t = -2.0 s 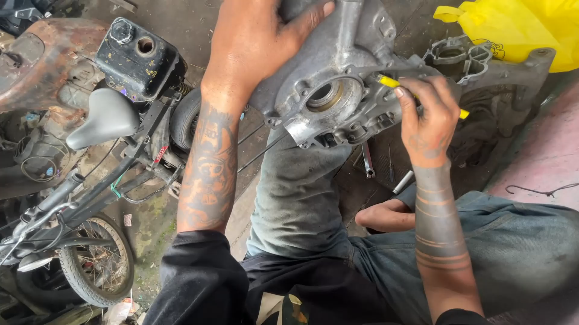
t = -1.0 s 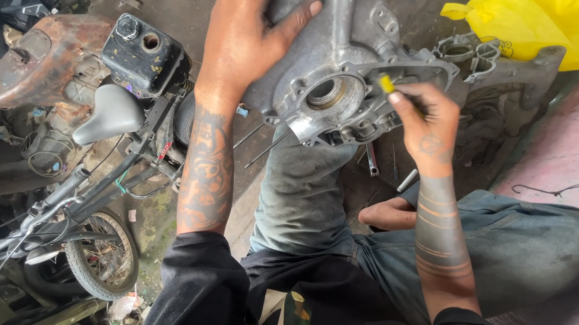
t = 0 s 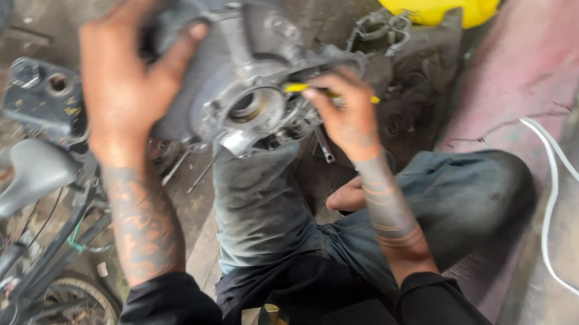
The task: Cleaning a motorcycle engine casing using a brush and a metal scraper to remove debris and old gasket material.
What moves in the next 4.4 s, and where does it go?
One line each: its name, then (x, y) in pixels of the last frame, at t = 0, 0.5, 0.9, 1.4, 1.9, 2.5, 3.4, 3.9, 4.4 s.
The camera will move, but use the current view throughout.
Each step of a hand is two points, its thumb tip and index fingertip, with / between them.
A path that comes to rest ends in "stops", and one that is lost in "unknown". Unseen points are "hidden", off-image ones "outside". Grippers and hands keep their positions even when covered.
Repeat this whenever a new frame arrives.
gray metal engine casing: (249, 72) (248, 72) (249, 73) (248, 74) (252, 71) (248, 73) (254, 76) (251, 75) (234, 88)
yellow-handled wire brush: (327, 93) (334, 82) (318, 93) (322, 90) (328, 82) (374, 90) (357, 93) (321, 93) (303, 67)
left hand: (197, 37)/outside (176, 32)/outside (190, 38)/outside (192, 38)/outside (203, 32)/outside (212, 43)/(184, 1) (216, 38)/(192, 1) (206, 29)/(173, 6) (211, 17)/(190, 3)
right hand: (308, 94)/(310, 88) (327, 84)/(326, 76) (308, 97)/(306, 94) (308, 88)/(308, 79) (317, 78)/(320, 72) (349, 89)/(351, 79) (332, 87)/(334, 80) (292, 93)/(295, 82) (261, 93)/(253, 85)

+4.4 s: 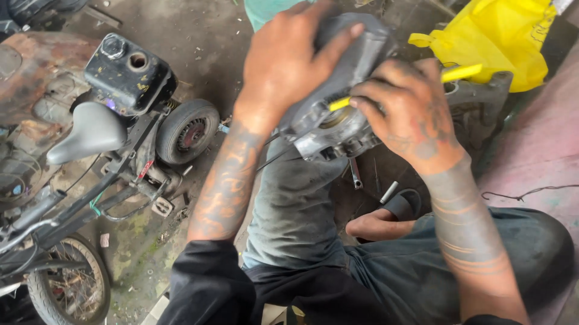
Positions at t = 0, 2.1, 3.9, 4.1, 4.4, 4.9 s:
gray metal engine casing: (342, 90) (343, 89) (358, 91) (356, 95) (365, 101) (362, 97)
yellow-handled wire brush: (403, 88) (380, 103) (451, 63) (455, 79) (448, 86) (431, 79)
left hand: (353, 30)/(333, 17) (348, 28)/(340, 34) (349, 24)/(347, 23) (351, 25)/(350, 18) (365, 33)/(360, 18) (360, 35)/(353, 21)
right hand: (357, 102)/(352, 94) (367, 98)/(371, 93) (398, 76)/(399, 66) (395, 80)/(396, 80) (415, 68)/(420, 61) (419, 73)/(429, 72)

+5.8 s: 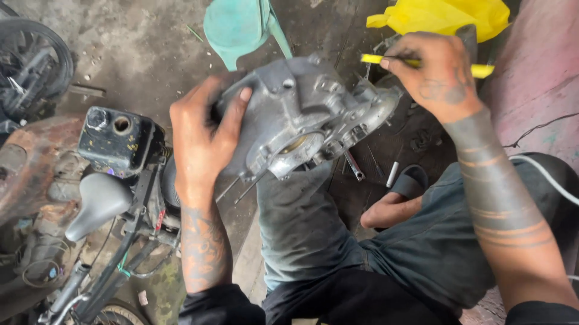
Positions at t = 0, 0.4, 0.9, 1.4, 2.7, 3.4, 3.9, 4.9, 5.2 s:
gray metal engine casing: (294, 117) (286, 110) (284, 108) (288, 105) (293, 135) (291, 160) (290, 159) (290, 161) (293, 163)
yellow-handled wire brush: (423, 64) (411, 65) (394, 89) (398, 111) (403, 113) (395, 122) (397, 123) (404, 125) (389, 161)
left hand: (244, 97)/(240, 78) (228, 84)/(221, 69) (225, 92)/(208, 72) (238, 85)/(216, 67) (213, 198)/(210, 167) (247, 241)/(243, 218) (280, 243)/(286, 232) (290, 136)/(270, 100) (295, 137)/(276, 104)
right hand: (388, 63)/(391, 57) (372, 78)/(375, 71) (374, 98)/(377, 88) (374, 110)/(378, 105) (365, 68)/(379, 76) (379, 112)/(377, 117) (346, 65)/(338, 69) (413, 114)/(422, 94) (381, 174)/(380, 163)

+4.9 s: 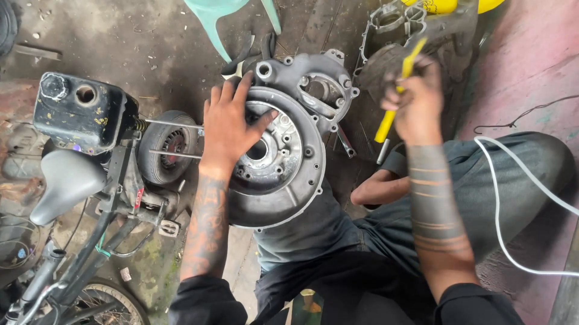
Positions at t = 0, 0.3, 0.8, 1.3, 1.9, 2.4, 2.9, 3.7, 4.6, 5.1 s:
gray metal engine casing: (276, 140) (280, 142) (280, 141) (274, 138) (270, 138) (272, 136) (270, 136) (263, 139) (243, 165) (259, 159)
yellow-handled wire brush: (398, 92) (383, 133) (344, 155) (327, 118) (329, 142) (325, 125) (321, 123) (315, 130) (299, 159) (316, 154)
left hand: (275, 112)/(249, 72) (280, 113)/(256, 76) (282, 113)/(250, 87) (276, 110)/(244, 86) (271, 110)/(239, 90) (271, 108)/(239, 89) (268, 108)/(236, 88) (260, 111)/(224, 89) (234, 147)/(194, 129) (253, 140)/(221, 121)
right hand: (409, 79)/(419, 55) (375, 147)/(373, 135) (346, 174)/(348, 146) (337, 146)/(329, 119) (336, 160)/(329, 133) (331, 152)/(326, 123) (327, 154)/(324, 124) (321, 156)/(318, 127) (305, 178)/(293, 151) (321, 171)/(314, 150)

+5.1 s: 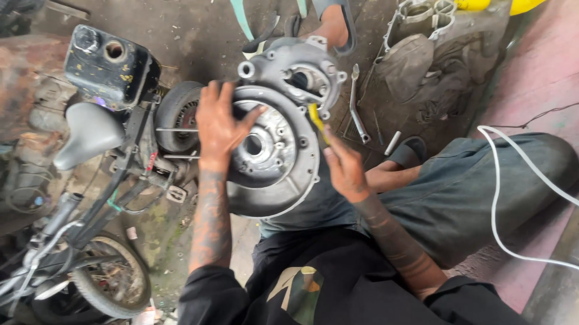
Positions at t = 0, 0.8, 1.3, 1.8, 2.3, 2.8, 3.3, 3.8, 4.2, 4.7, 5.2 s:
gray metal engine casing: (270, 134) (313, 123) (310, 121) stops
yellow-handled wire brush: (324, 134) (364, 127) (363, 119) (370, 124) (364, 123) (364, 122) (365, 126) (372, 128) (397, 102) (402, 113) (401, 112)
left hand: (266, 115)/(238, 92) (318, 101)/(293, 82) (317, 99)/(288, 82) (316, 100)/(289, 81) (315, 101)/(288, 82) (314, 104)/(288, 84) (315, 106)/(288, 84) (315, 105)/(288, 88) (316, 101)/(291, 82) (314, 103)/(291, 83) (312, 101)/(289, 81)
right hand: (327, 151)/(323, 129) (365, 151)/(365, 113) (369, 144)/(362, 109) (378, 149)/(372, 112) (379, 149)/(371, 116) (375, 146)/(367, 113) (373, 150)/(367, 117) (384, 146)/(375, 115) (403, 121)/(399, 90) (411, 118)/(405, 114) (406, 108)/(399, 116)

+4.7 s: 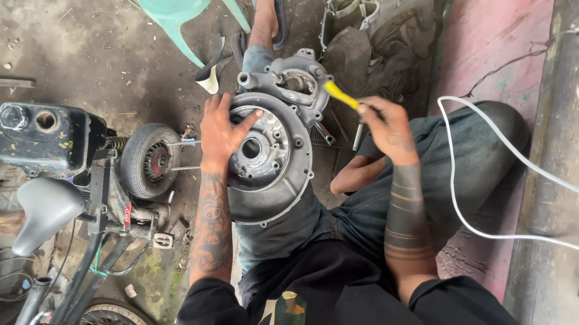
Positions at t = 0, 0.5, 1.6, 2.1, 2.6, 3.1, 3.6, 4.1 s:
yellow-handled wire brush: (355, 104) (358, 101) (353, 110) (343, 121) (329, 124) (330, 123) (345, 125) (338, 142)
right hand: (365, 107)/(358, 103) (360, 96)/(357, 105) (349, 107)/(352, 110) (337, 122)/(343, 122) (328, 125)/(331, 128) (342, 125)/(336, 126) (349, 128)/(343, 124) (341, 149)/(329, 143)

